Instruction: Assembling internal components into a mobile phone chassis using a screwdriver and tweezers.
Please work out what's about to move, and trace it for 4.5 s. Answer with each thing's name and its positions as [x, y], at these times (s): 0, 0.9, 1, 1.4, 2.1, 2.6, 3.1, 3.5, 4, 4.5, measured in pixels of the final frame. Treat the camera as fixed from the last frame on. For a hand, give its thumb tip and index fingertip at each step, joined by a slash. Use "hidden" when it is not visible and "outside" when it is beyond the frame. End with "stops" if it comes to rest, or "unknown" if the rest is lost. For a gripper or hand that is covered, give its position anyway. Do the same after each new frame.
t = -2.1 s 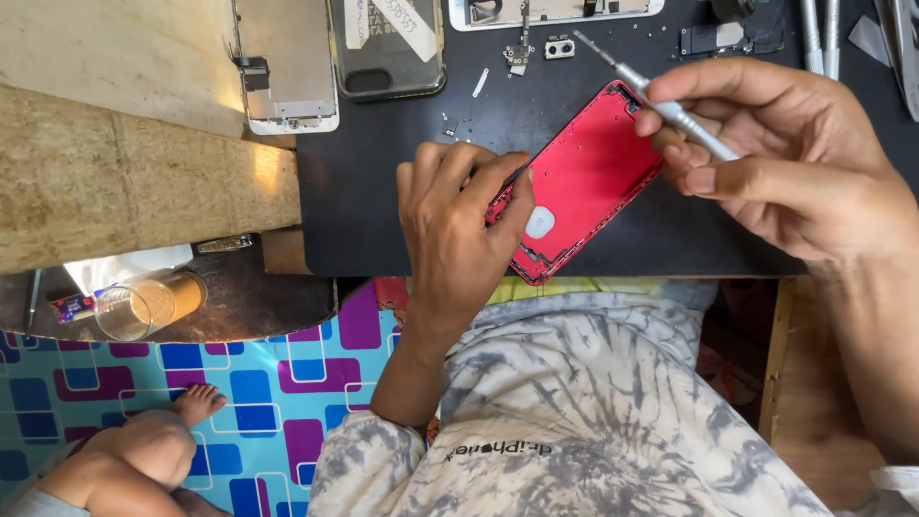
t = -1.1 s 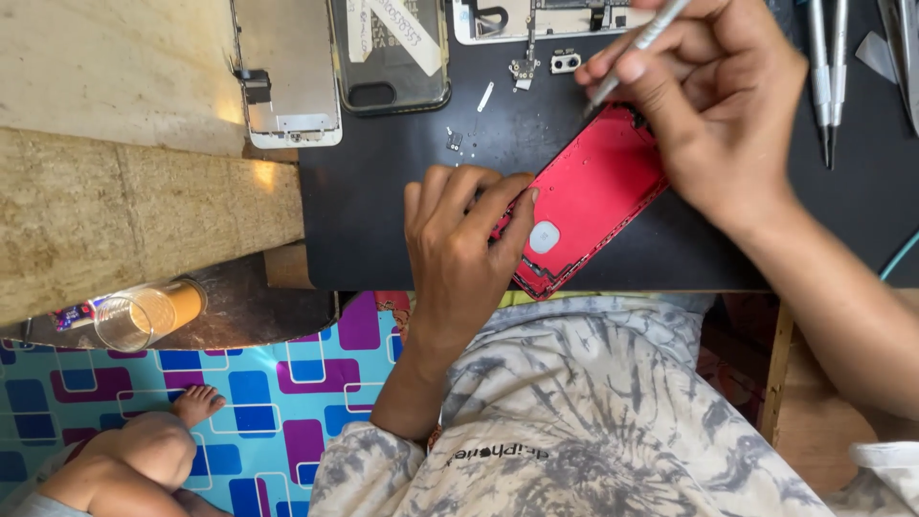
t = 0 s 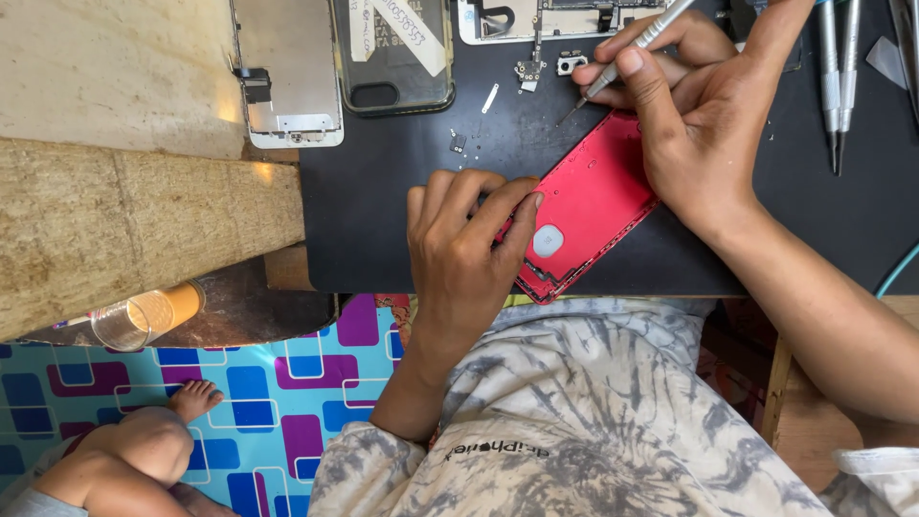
red phone chassis: [586, 201] [593, 207] [594, 203] [605, 213] stops
silver screwdriver with red cap: [642, 42] [711, 52] [754, 88] [701, 211] [654, 233] [649, 232] [640, 236] stops
left hand: [532, 195]/[535, 179] [532, 197]/[535, 186] [531, 200]/[536, 185] [544, 204]/[548, 192] stops
right hand: [622, 55]/outside [665, 71]/outside [702, 98]/outside [683, 223]/[724, 224] [635, 235]/[647, 231] [631, 235]/[640, 230] [609, 237]/[638, 217] [618, 232]/[632, 215] [617, 229]/[633, 223] [613, 224]/[642, 219]

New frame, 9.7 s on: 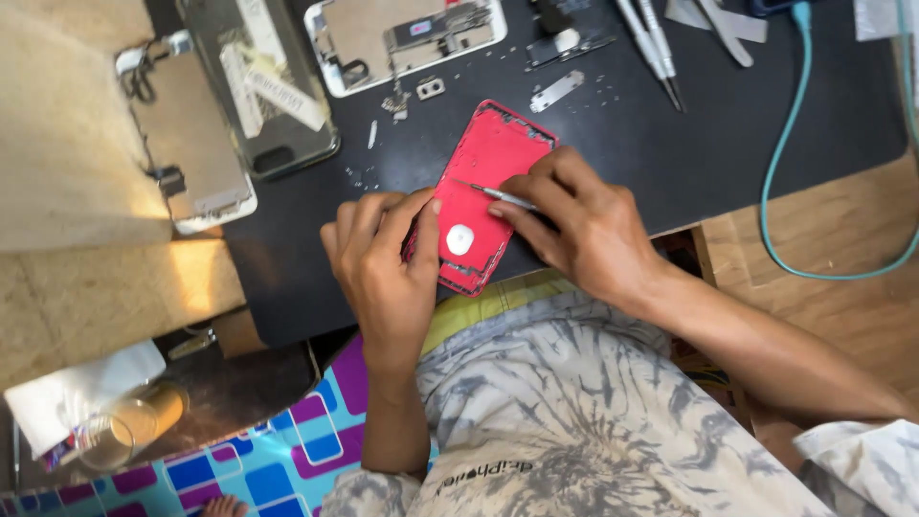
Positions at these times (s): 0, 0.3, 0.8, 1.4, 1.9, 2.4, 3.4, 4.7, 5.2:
silver screwdriver with red cap: [528, 205] [734, 43] [698, 41] [655, 27] stops
black charging port flex cable: [551, 16] [551, 16] [551, 16] outside outside [462, 130] [436, 144] [443, 148] [443, 148]
left hand: [437, 208]/[433, 192] [444, 204]/[440, 188] [444, 204]/[441, 185] [453, 223]/[443, 212] [446, 228]/[434, 216] [438, 197]/[426, 169] [448, 195]/[444, 169] stops
right hand: [504, 207]/[508, 190] [721, 34]/[722, 9] [692, 46]/[693, 16] [573, 43]/[564, 11] [571, 5]/[566, 1] [498, 170]/[496, 176] [477, 189]/[466, 184] [477, 139]/[464, 116] [476, 136]/[459, 116]

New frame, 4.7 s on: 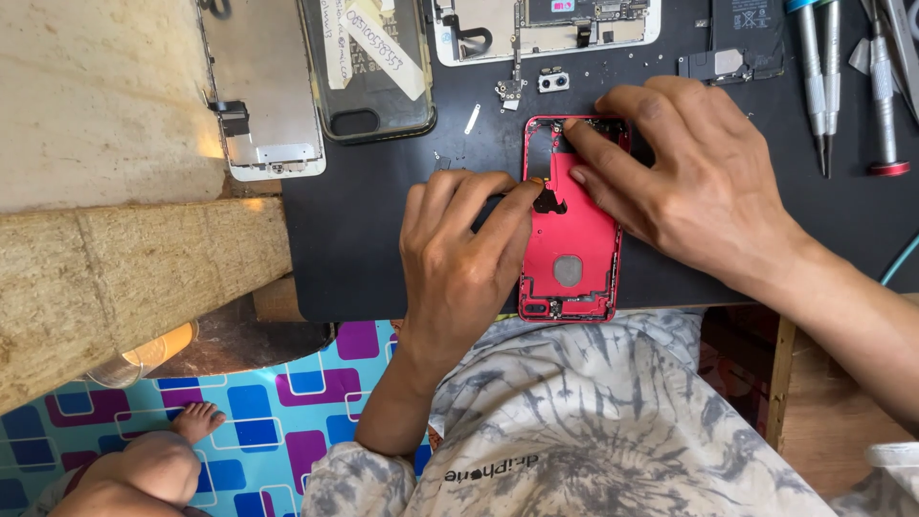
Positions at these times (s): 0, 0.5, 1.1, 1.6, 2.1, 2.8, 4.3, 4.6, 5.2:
right hand: [582, 151]/[578, 121] [582, 148]/[572, 119] [583, 138]/[572, 115] [593, 146]/[572, 116] [590, 142]/[565, 117] [578, 153]/[551, 125] [571, 154]/[541, 123] stops

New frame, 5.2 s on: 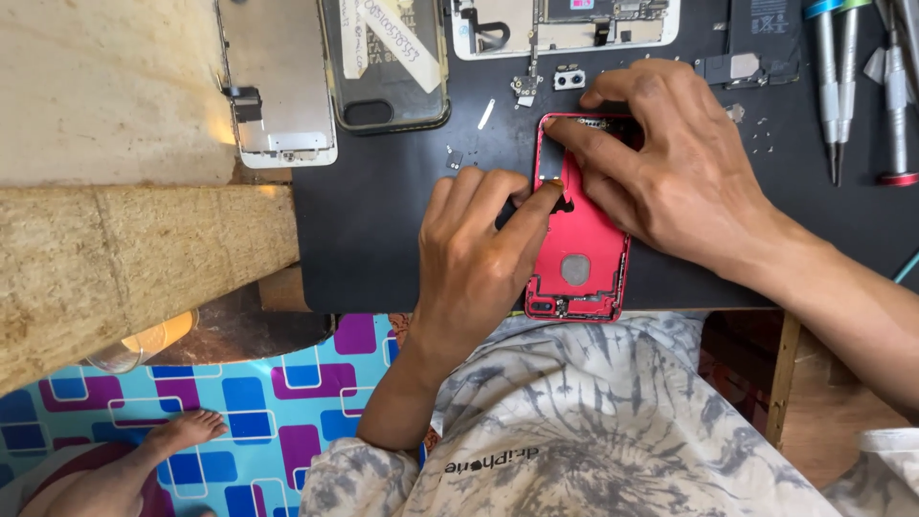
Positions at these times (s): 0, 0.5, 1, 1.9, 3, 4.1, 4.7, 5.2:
right hand: [583, 152]/[554, 119] [597, 156]/[582, 127] [596, 151]/[590, 121] [615, 129]/[619, 110] [602, 119]/[609, 105] [607, 125]/[614, 108] [601, 132]/[620, 111] [637, 119]/[642, 105]

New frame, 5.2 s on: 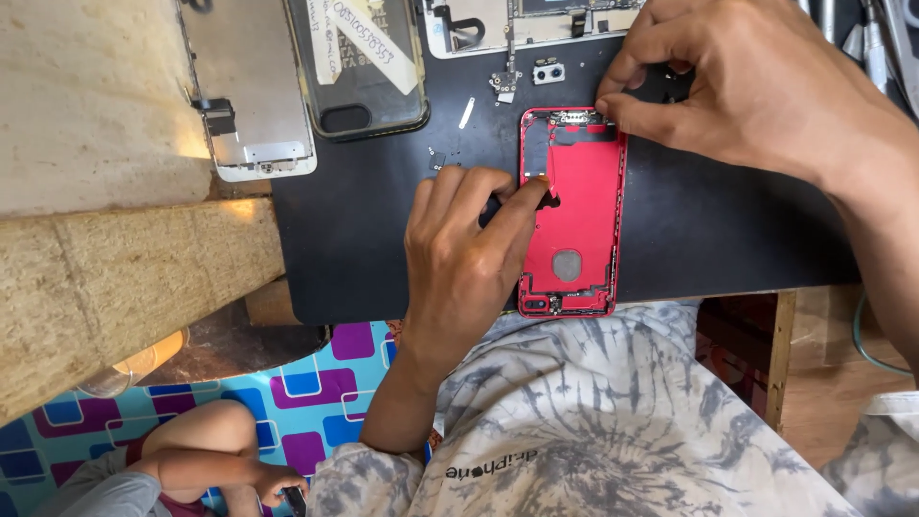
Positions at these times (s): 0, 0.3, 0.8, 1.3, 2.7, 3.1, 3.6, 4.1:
right hand: [622, 108]/[627, 94] [621, 119]/[625, 96] [622, 121]/[627, 104] [621, 113]/[625, 95] [621, 127]/[618, 112] [616, 123]/[620, 119] [634, 133]/[635, 116] [625, 93]/[626, 74]

